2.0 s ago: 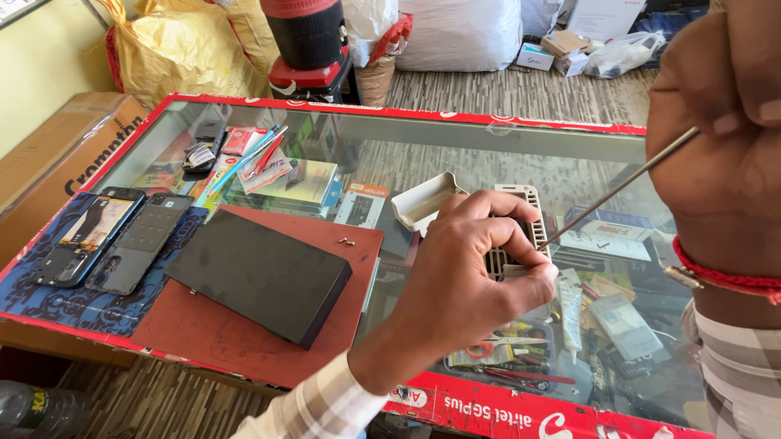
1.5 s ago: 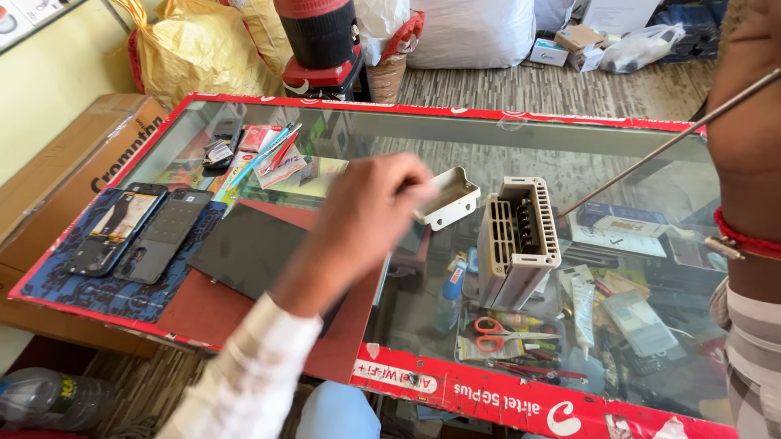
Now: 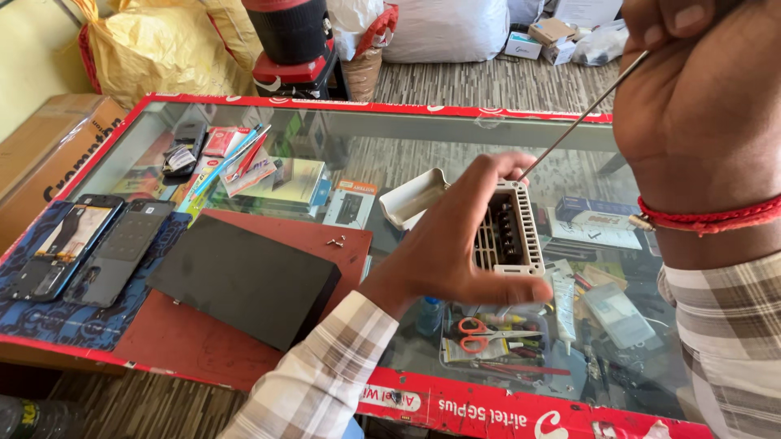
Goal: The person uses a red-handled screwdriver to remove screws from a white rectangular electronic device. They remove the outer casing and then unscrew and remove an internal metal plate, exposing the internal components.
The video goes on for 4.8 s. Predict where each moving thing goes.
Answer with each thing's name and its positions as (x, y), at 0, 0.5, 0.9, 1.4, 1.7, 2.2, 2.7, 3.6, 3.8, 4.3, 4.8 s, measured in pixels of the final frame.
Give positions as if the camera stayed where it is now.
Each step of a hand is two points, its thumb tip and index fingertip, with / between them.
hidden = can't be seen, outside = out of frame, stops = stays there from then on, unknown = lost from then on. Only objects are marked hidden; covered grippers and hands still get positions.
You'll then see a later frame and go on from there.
red-handled screwdriver: (635, 66) (622, 82) (622, 80) (636, 82) (635, 86) (620, 93) (583, 115) (586, 112) (604, 74) (596, 88) (585, 98)
left hand: (540, 296)/(519, 168) (544, 299)/(516, 172) (552, 303)/(518, 168) (551, 309)/(520, 171) (551, 311)/(520, 171) (549, 311)/(522, 176) (529, 313)/(511, 174) (523, 312)/(509, 178) (531, 311)/(508, 182) (530, 305)/(511, 176) (533, 303)/(515, 176)
right hand: outside/(720, 50) outside/(710, 50) outside/(715, 47) outside/(720, 42) outside/(717, 41) outside/(706, 45) outside/(678, 23) outside/(668, 7) outside outside outside

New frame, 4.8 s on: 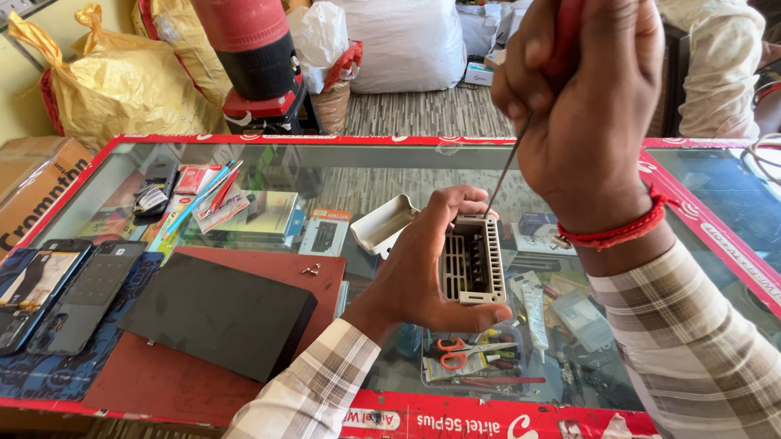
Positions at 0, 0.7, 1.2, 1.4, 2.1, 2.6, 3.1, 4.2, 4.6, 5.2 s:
red-handled screwdriver: (524, 130) (533, 135) (550, 132) (559, 129) (556, 123) (555, 124) (531, 144) (515, 161) (523, 166) (535, 141)
white rectangular vented electronic device: (471, 263) (470, 276) (470, 276) (466, 276) (466, 276) (466, 276) (469, 271) (486, 249) stops
left hand: (500, 316)/(475, 199) (476, 228)/(490, 217) (482, 226)/(485, 220) (469, 211)/(468, 207) (314, 263)/(316, 256) (321, 254)/(318, 246) (477, 331)/(463, 185) (508, 307)/(458, 194) stops
right hand: outside/(567, 49) outside/(581, 18) outside/(613, 28) outside/(635, 21) outside/(626, 17) outside/(629, 15) outside/(571, 55) (570, 15)/(542, 134) (587, 57)/(530, 151) (570, 43)/(542, 156)

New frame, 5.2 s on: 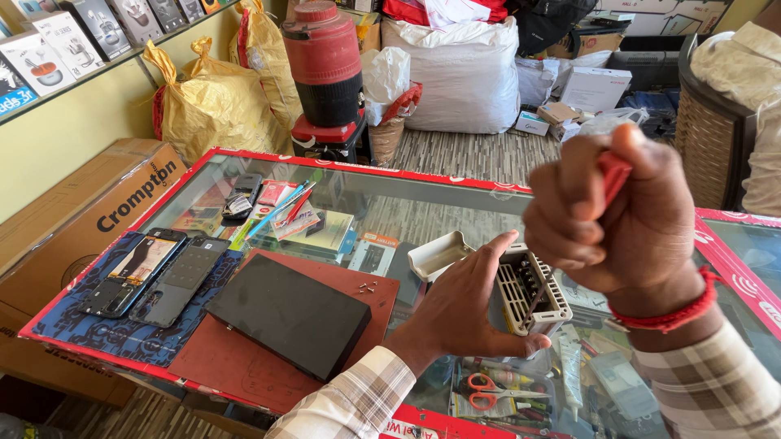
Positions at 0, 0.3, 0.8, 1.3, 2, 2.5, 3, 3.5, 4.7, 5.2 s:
red-handled screwdriver: (596, 201) (587, 188) (579, 208) (595, 199) (595, 216) (597, 216) (589, 203) stops
right hand: (635, 123)/(601, 215) (614, 116)/(594, 206) (637, 124)/(576, 180) (674, 118)/(606, 185) (678, 152)/(599, 194) (676, 134)/(608, 197) (673, 126)/(602, 171) (673, 128)/(590, 163) (688, 116)/(594, 163) (683, 117)/(594, 158)

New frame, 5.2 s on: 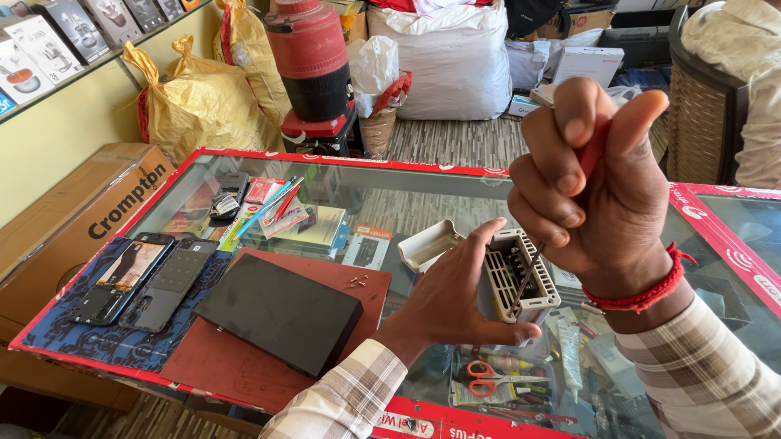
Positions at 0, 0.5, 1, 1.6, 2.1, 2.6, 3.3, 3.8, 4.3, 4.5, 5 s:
red-handled screwdriver: (574, 185) (577, 196) (587, 212) (581, 210) (581, 200) (577, 202) (531, 203) (546, 207) (569, 205) (573, 206) (561, 209)
left hand: (533, 341)/(497, 219) (494, 318)/(494, 304) (503, 318)/(499, 312) (503, 327)/(495, 311) (502, 326)/(495, 310) (499, 328)/(491, 311) (494, 331)/(488, 314) (494, 331)/(489, 314) (498, 333)/(494, 319) stops
right hand: (667, 90)/(577, 137) (652, 93)/(583, 158) (698, 74)/(646, 140) (668, 79)/(619, 151) (669, 77)/(592, 127) (673, 89)/(575, 152) (600, 107)/(512, 153) (616, 97)/(541, 179) (636, 99)/(575, 184) (645, 92)/(584, 177) (658, 96)/(564, 166)

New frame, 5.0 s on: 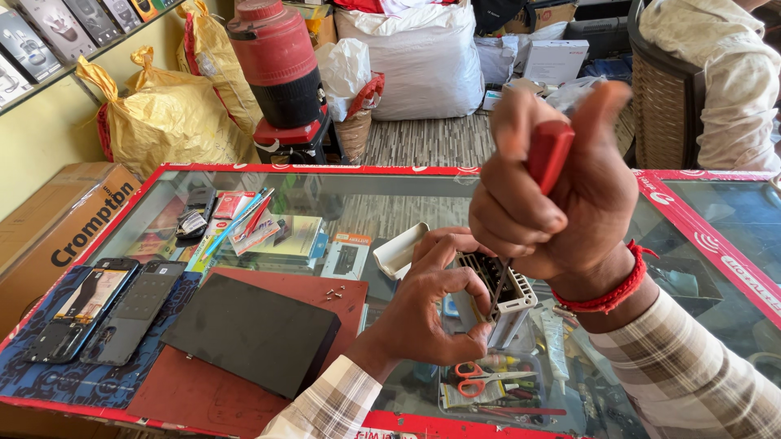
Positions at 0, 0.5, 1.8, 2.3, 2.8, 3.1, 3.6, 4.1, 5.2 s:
red-handled screwdriver: (530, 207) (528, 201) (541, 185) (534, 187) (530, 188) (505, 167) (511, 165) (519, 167) (521, 170)
left hand: (483, 333)/(474, 316) (483, 333)/(475, 317) (511, 349)/(468, 227) stops
right hand: (615, 88)/(528, 164) (616, 78)/(524, 148) (689, 79)/(595, 163) (676, 72)/(587, 162) (660, 57)/(574, 156) (600, 66)/(523, 123) (613, 70)/(537, 115) (625, 69)/(549, 116) (626, 72)/(546, 115)

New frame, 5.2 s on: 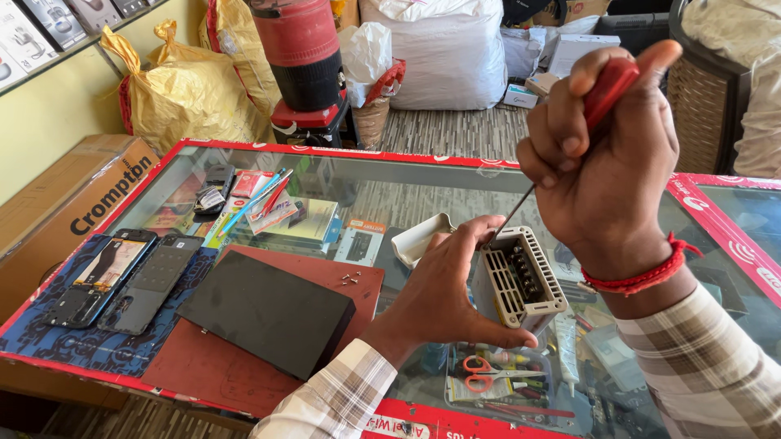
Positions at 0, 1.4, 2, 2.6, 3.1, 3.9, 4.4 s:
red-handled screwdriver: (554, 163) (553, 150) (560, 157) (555, 151) (560, 153) (573, 149) (655, 128)
left hand: (527, 351)/(493, 222) (530, 351)/(493, 222) (530, 351)/(495, 222) (531, 351)/(495, 221) (531, 344)/(493, 221) (527, 341)/(487, 220) (518, 317)/(473, 204)
right hand: (680, 63)/(586, 106) (664, 56)/(582, 117) (680, 77)/(580, 112) (650, 84)/(575, 119) (661, 78)/(579, 120) (675, 75)/(602, 116) (768, 41)/(680, 88)

